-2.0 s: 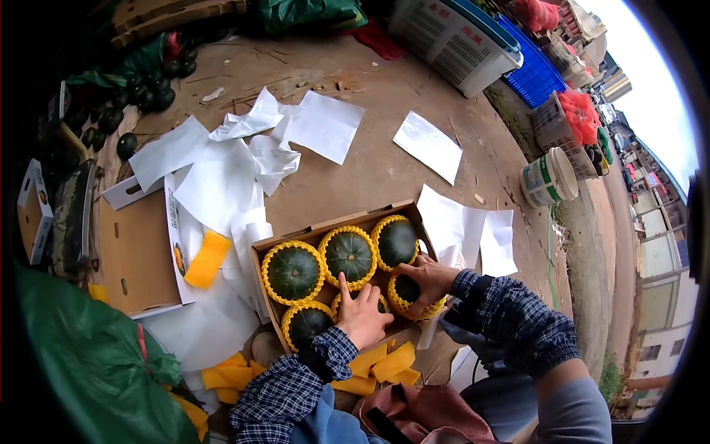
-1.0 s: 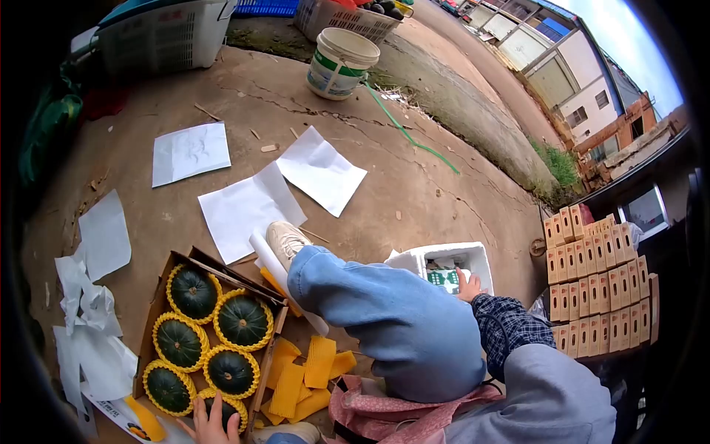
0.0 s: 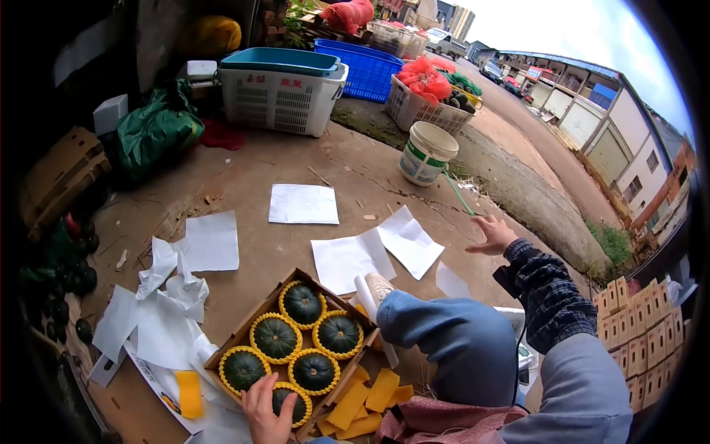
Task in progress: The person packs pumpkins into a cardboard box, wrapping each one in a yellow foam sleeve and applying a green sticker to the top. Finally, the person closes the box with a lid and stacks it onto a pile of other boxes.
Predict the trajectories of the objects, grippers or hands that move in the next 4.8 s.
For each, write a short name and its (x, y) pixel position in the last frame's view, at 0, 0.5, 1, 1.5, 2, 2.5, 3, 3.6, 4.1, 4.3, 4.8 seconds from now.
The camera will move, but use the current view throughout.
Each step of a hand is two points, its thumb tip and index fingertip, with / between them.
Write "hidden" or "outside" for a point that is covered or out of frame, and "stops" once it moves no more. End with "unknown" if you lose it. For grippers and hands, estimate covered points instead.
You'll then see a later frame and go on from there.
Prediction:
white sticker backing sheet: (482, 320) (448, 298) (281, 343) (266, 396) (306, 429) (285, 417) (285, 420) (289, 422) (306, 441) (303, 442) (315, 437)
green sticker: hidden hidden hidden (313, 389) (324, 391) (296, 385) (244, 372) stops
green sticker: hidden hidden hidden (286, 413) (299, 418) (275, 407) (277, 406) (280, 408) (299, 430) (294, 433) (281, 408)
green sticker: hidden hidden hidden (256, 430) (270, 440) (249, 424) (255, 423) (258, 426) (273, 443) (271, 443) (284, 440)
green sticker: hidden hidden hidden (326, 415) (346, 416) (311, 405) (310, 409) (315, 413) (334, 437) (334, 436) (344, 431)
green sticker: hidden hidden hidden (300, 433) (325, 443) (293, 428) (294, 428) (298, 430) outside outside outside
green sticker: hidden hidden hidden (273, 443) outside outside outside outside outside outside outside
left hand: (290, 399)/(274, 379) (295, 409)/(277, 391) (291, 387)/(216, 338) (248, 423)/(215, 402) (263, 434)/(253, 433) (247, 422)/(244, 418) (261, 424)/(230, 410) (265, 426)/(248, 417) (277, 441)/(278, 441) (273, 442)/(277, 443) (284, 442)/(282, 440)
right hand: (467, 253)/(469, 223) (450, 305)/(444, 302) (341, 310)/(324, 304) (314, 384)/(293, 365) (316, 386)/(314, 383) (298, 381)/(285, 377) (241, 366)/(230, 345) (250, 390)/(252, 366) (289, 419)/(282, 408) (297, 433)/(285, 427) (273, 406)/(261, 377)

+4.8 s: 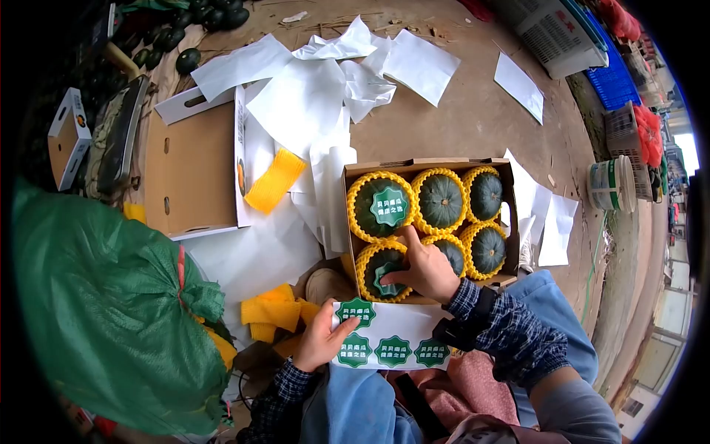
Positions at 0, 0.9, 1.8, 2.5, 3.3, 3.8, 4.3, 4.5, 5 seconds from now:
white sticker backing sheet: (392, 335) (398, 330) (408, 296) (433, 321) (435, 325) (430, 318) (420, 321) (421, 324) (439, 341)
green sticker: (356, 313) (445, 268) hidden (448, 266) stops
green sticker: (430, 353) (438, 337) (458, 322) (488, 316) (454, 201) (441, 202) stops
green sticker: (393, 351) (395, 341) (401, 323) (422, 321) (433, 322) (429, 315) (432, 318) (430, 322) (494, 260)
green sticker: (354, 351) (366, 346) (370, 324) (388, 328) (399, 319) (390, 315) (391, 320) (398, 325) (410, 338)
left hand: (356, 316)/(351, 310) (331, 294)/(337, 297) (346, 307)/(350, 298) (349, 300)/(355, 305) (385, 325)/(390, 305) (379, 325)/(384, 299) (381, 333)/(386, 303) (386, 338)/(391, 307) (392, 351)/(398, 320)
right hand: (386, 271)/(402, 231) (450, 260)/(461, 225) (464, 331)/(467, 297) (501, 318)/(498, 302) (461, 197)/(470, 166) (444, 199)/(463, 168) (449, 302)/(450, 268) (453, 324)/(446, 301) (509, 255)/(512, 228)

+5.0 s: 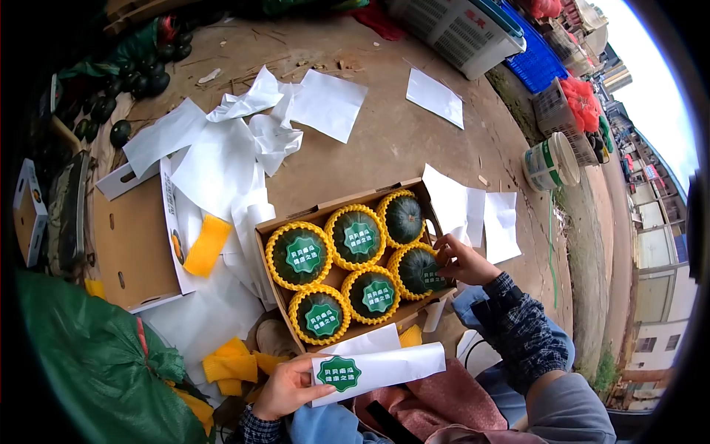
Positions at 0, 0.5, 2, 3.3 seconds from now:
white sticker backing sheet: (377, 370) (372, 364) (367, 383) hidden
green sticker: (338, 373) (338, 370) (404, 217) (422, 228)
left hand: (332, 387)/(333, 357) (333, 384)/(335, 352) (335, 397)/(343, 378) (355, 290)/(331, 245)
right hand: (440, 270)/(436, 243) (405, 290)/(417, 268) (395, 235)/(399, 217) (468, 265)/(455, 251)

